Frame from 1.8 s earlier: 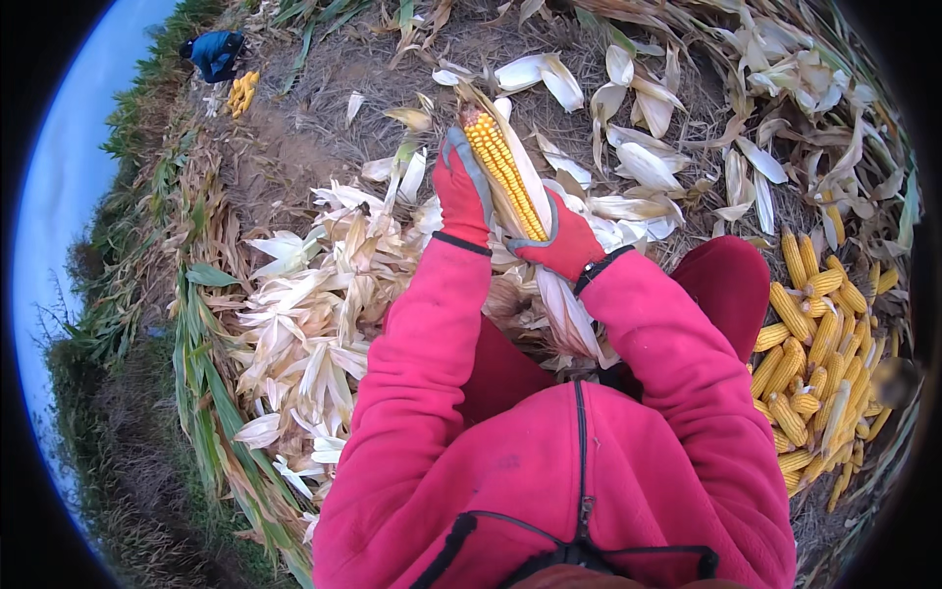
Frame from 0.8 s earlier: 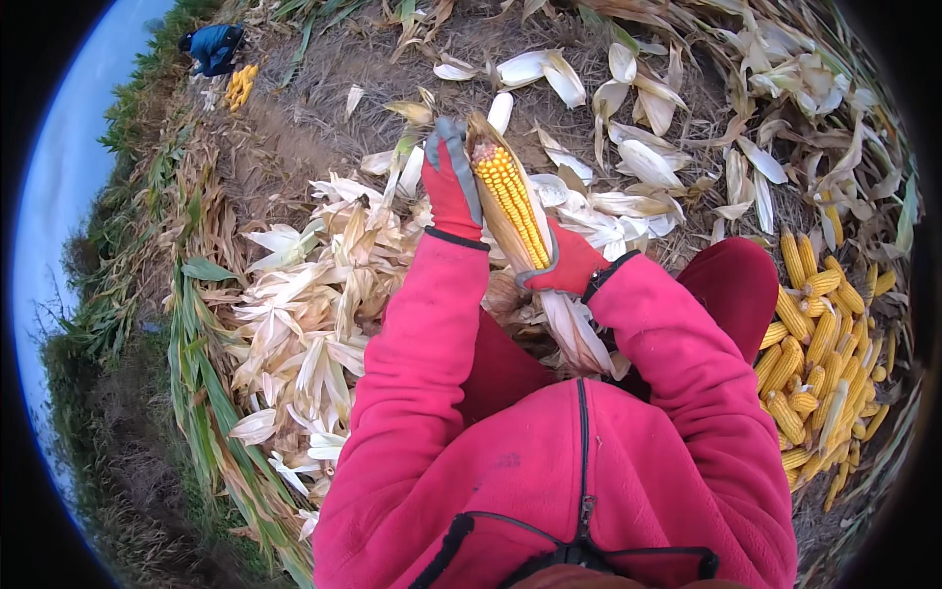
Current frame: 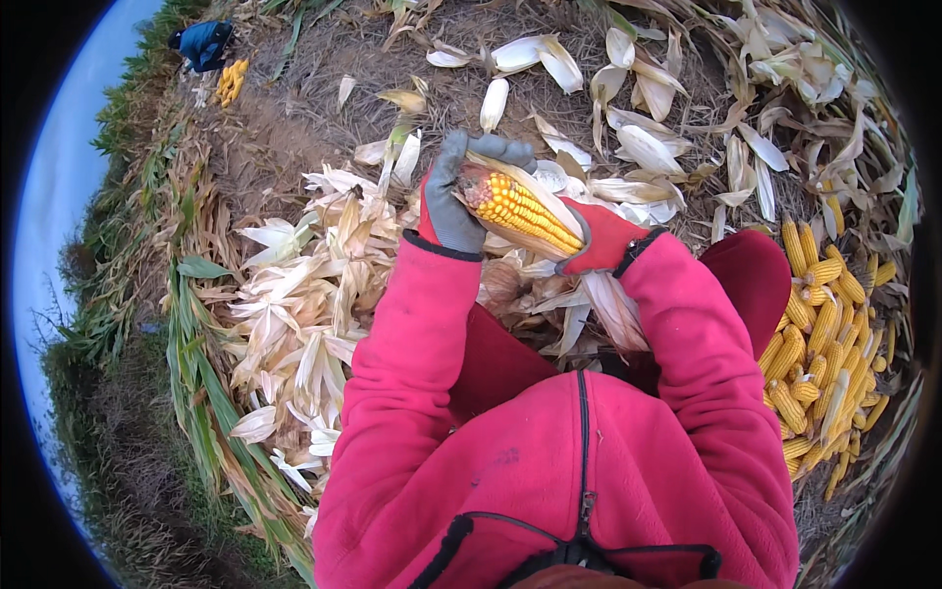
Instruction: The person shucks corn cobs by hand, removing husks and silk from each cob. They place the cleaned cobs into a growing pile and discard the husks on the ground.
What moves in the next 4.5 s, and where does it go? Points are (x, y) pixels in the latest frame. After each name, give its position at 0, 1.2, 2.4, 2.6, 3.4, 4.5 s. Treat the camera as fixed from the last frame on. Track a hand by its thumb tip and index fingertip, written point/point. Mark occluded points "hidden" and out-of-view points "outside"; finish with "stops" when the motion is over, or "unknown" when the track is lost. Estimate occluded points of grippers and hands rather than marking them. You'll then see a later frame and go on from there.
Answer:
yellow corn cob: (523, 211) (518, 176) (626, 98) (624, 90) (553, 95) (410, 88)
pale dry corn husk bundle: (608, 302) (534, 280) (588, 196) (581, 196) (544, 262) (501, 220)
left hand: (448, 136)/(497, 147) (404, 126)/(432, 149) (524, 212)/(529, 272) (551, 231)/(552, 266) (564, 198)/(550, 171) (472, 156)/(482, 147)
right hand: (565, 270)/(546, 202) (509, 204)/(498, 143) (651, 34)/(637, 33) (648, 22)/(627, 20) (616, 13)/(562, 21) (541, 79)/(534, 109)

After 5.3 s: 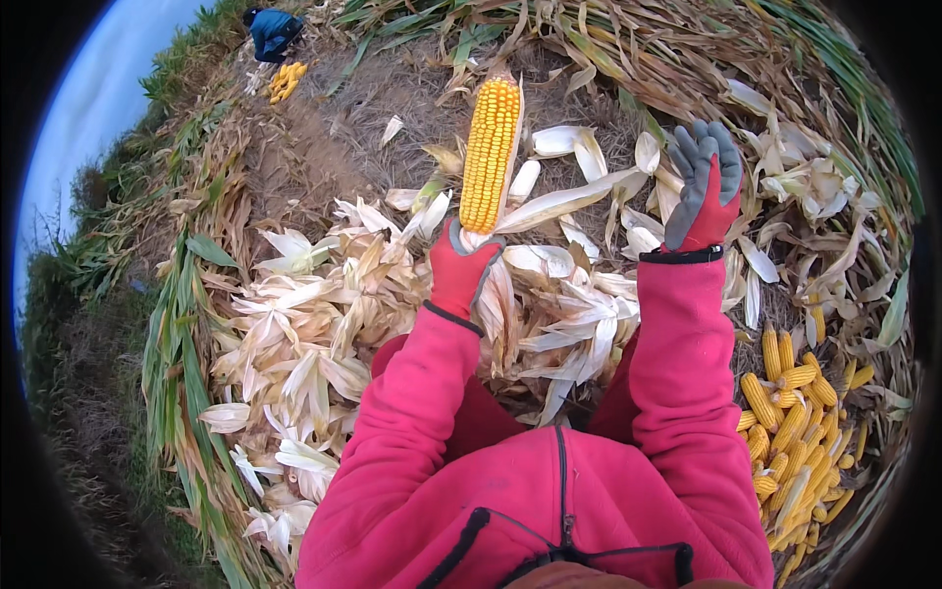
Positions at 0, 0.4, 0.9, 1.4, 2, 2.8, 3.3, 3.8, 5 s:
yellow corn cob: (490, 155) (578, 200) (587, 207) (563, 190) (573, 201) (410, 157) (429, 151) (509, 158) (573, 258)
pale dry corn husk bundle: (496, 302) (510, 320) (513, 332) (515, 331) (508, 335) (479, 291) (481, 295) (491, 303) (568, 383)
left hand: (498, 240)/(478, 220) (541, 273)/(525, 239) (549, 285)/(535, 252) (542, 278)/(533, 246) (542, 280)/(525, 247) (454, 226)/(451, 221) (470, 229)/(461, 212) (506, 247)/(480, 216) (595, 342)/(597, 312)
right hand: (712, 144)/(713, 127) (634, 149)/(635, 143) (649, 147)/(638, 147) (668, 149)/(654, 154) (644, 153)/(643, 154) (656, 146)/(579, 148) (693, 147)/(589, 140) (677, 152)/(628, 128) (549, 235)/(543, 192)

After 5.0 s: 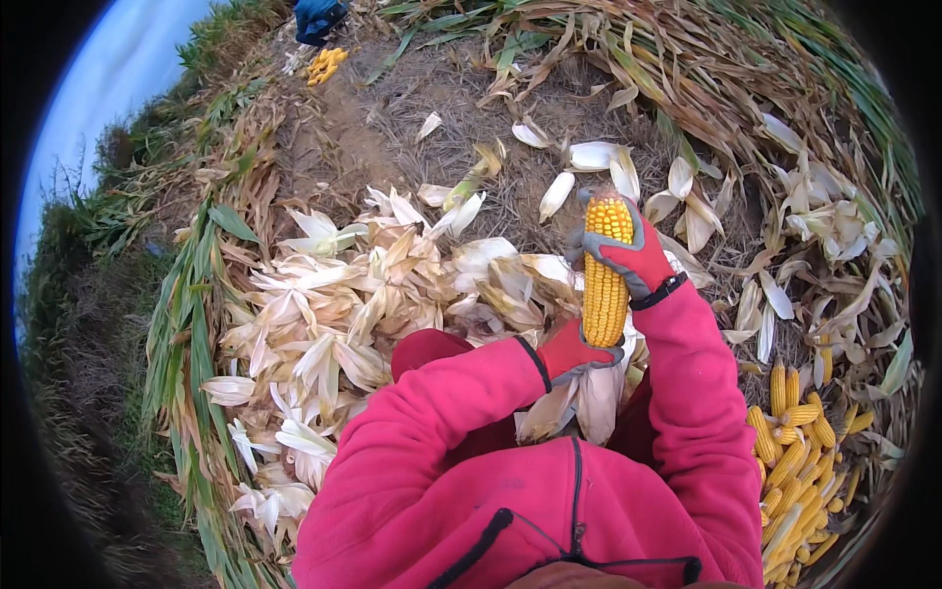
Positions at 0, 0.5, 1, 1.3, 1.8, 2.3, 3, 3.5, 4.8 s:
yellow corn cob: (606, 271) (568, 222) (718, 199) (886, 421) hidden hidden hidden hidden hidden
pale dry corn husk bundle: (581, 395) (568, 361) (514, 298) (309, 286) (388, 304) stops
corn ear with green husk: (465, 187) (465, 187) (465, 187) (465, 187) (465, 187) (465, 187) (467, 193) (482, 195) (649, 267)
left hand: (617, 356)/(621, 327) (606, 312)/(602, 294) (545, 275)/(540, 249) (354, 236)/(324, 229) (432, 196)/(411, 190) (450, 185)/(446, 189) (463, 216)/(440, 210) (494, 214)/(475, 218) (473, 222)/(546, 219)
right hand: (590, 245)/(587, 203) (561, 248)/(574, 218) (747, 184)/(713, 169) (889, 371)/(905, 313) (626, 322)/(625, 270) (623, 338)/(624, 284) (690, 305)/(695, 301) (678, 291)/(682, 280) (706, 225)/(678, 215)

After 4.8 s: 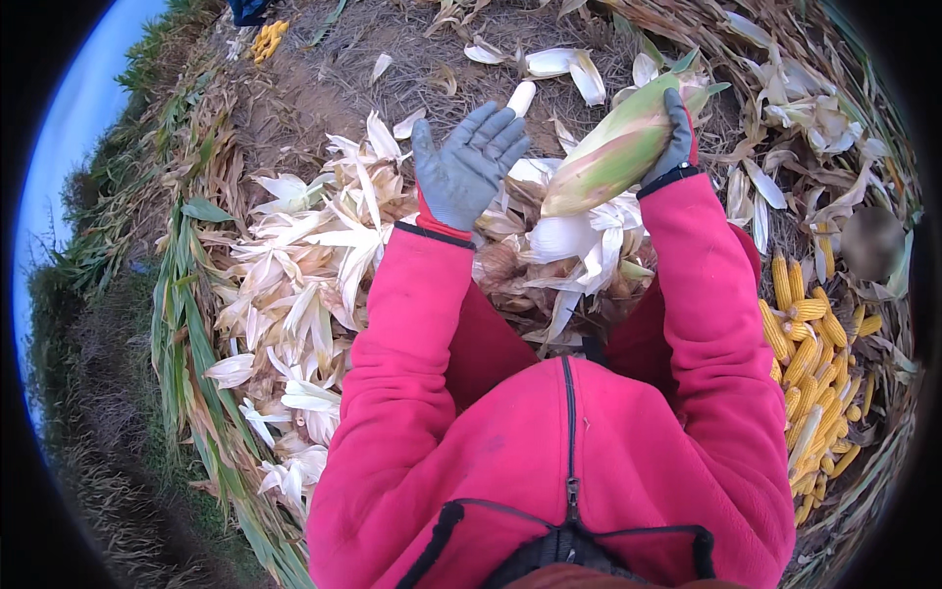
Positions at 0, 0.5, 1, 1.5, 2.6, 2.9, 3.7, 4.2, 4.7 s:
corn ear with green husk: (618, 147) (631, 161) (623, 167) (610, 167) (568, 137) (564, 129) (539, 149) (522, 115) (561, 133)
left hand: (418, 123)/(494, 106) (525, 110)/(567, 117) (432, 88)/(508, 82) (401, 103)/(505, 75) (557, 196)/(567, 161) (547, 197)/(540, 145) (539, 194)/(549, 162) (528, 172)/(507, 126) (554, 175)/(540, 129)
right hand: (669, 94)/(639, 91) (681, 109)/(656, 99) (661, 111)/(639, 101) (643, 108)/(620, 107) (612, 88)/(575, 89) (614, 69)/(603, 71) (565, 106)/(585, 107) (593, 85)/(595, 77) (574, 99)/(573, 98)

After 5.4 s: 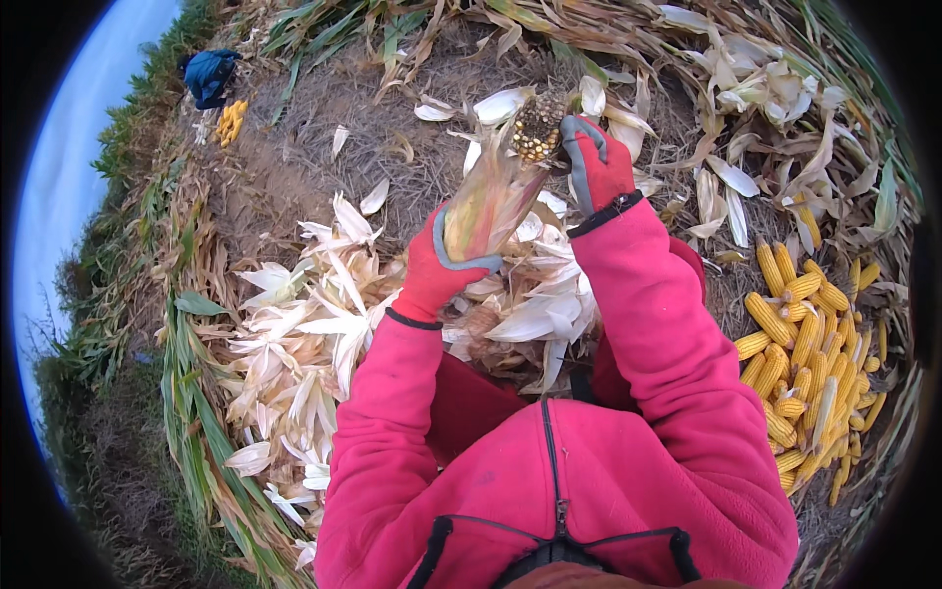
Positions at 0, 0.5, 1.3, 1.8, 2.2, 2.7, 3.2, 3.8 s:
corn ear with green husk: (496, 191) (498, 187) (481, 169) (454, 180) (412, 192) (422, 181) (492, 179) (492, 178)
left hand: (497, 263)/(457, 201) (485, 248)/(437, 192) (489, 216)/(484, 169) (462, 194)/(482, 185) (400, 173)/(416, 167) (436, 185)/(403, 167) (504, 225)/(458, 172) (499, 216)/(458, 172)
right hand: (564, 123)/(557, 121) (575, 135)/(565, 125) (552, 147)/(530, 135) (502, 197)/(494, 211) (480, 268)/(470, 285) (513, 157)/(497, 174) (517, 157)/(521, 141) (507, 192)/(509, 185)

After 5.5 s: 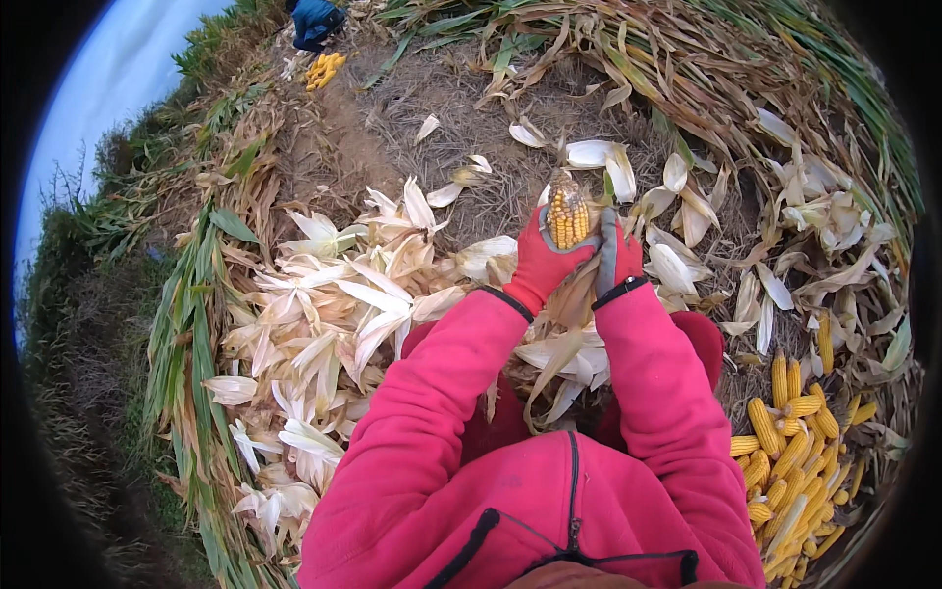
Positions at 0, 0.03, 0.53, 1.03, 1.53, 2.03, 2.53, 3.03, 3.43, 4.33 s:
corn ear with green husk: (570, 228) (571, 229) (559, 215) (497, 231) (488, 193) (516, 222) (505, 229) (493, 262) (491, 282) (549, 207)
left hand: (590, 243)/(558, 204) (591, 244)/(559, 205) (574, 203)/(580, 197) (459, 196)/(475, 194) (509, 177)/(469, 165) (484, 186)/(497, 182) (458, 196)/(480, 187) (417, 193)/(466, 160) (407, 201)/(484, 198) (531, 229)/(522, 216)
right hand: (601, 216)/(594, 212) (609, 213)/(594, 210) (651, 201)/(622, 209) (552, 253)/(543, 297) (559, 267)/(571, 231) (525, 299)/(546, 246) (524, 321)/(528, 264) (536, 352)/(517, 309) (543, 364)/(516, 340) (549, 296)/(544, 260)

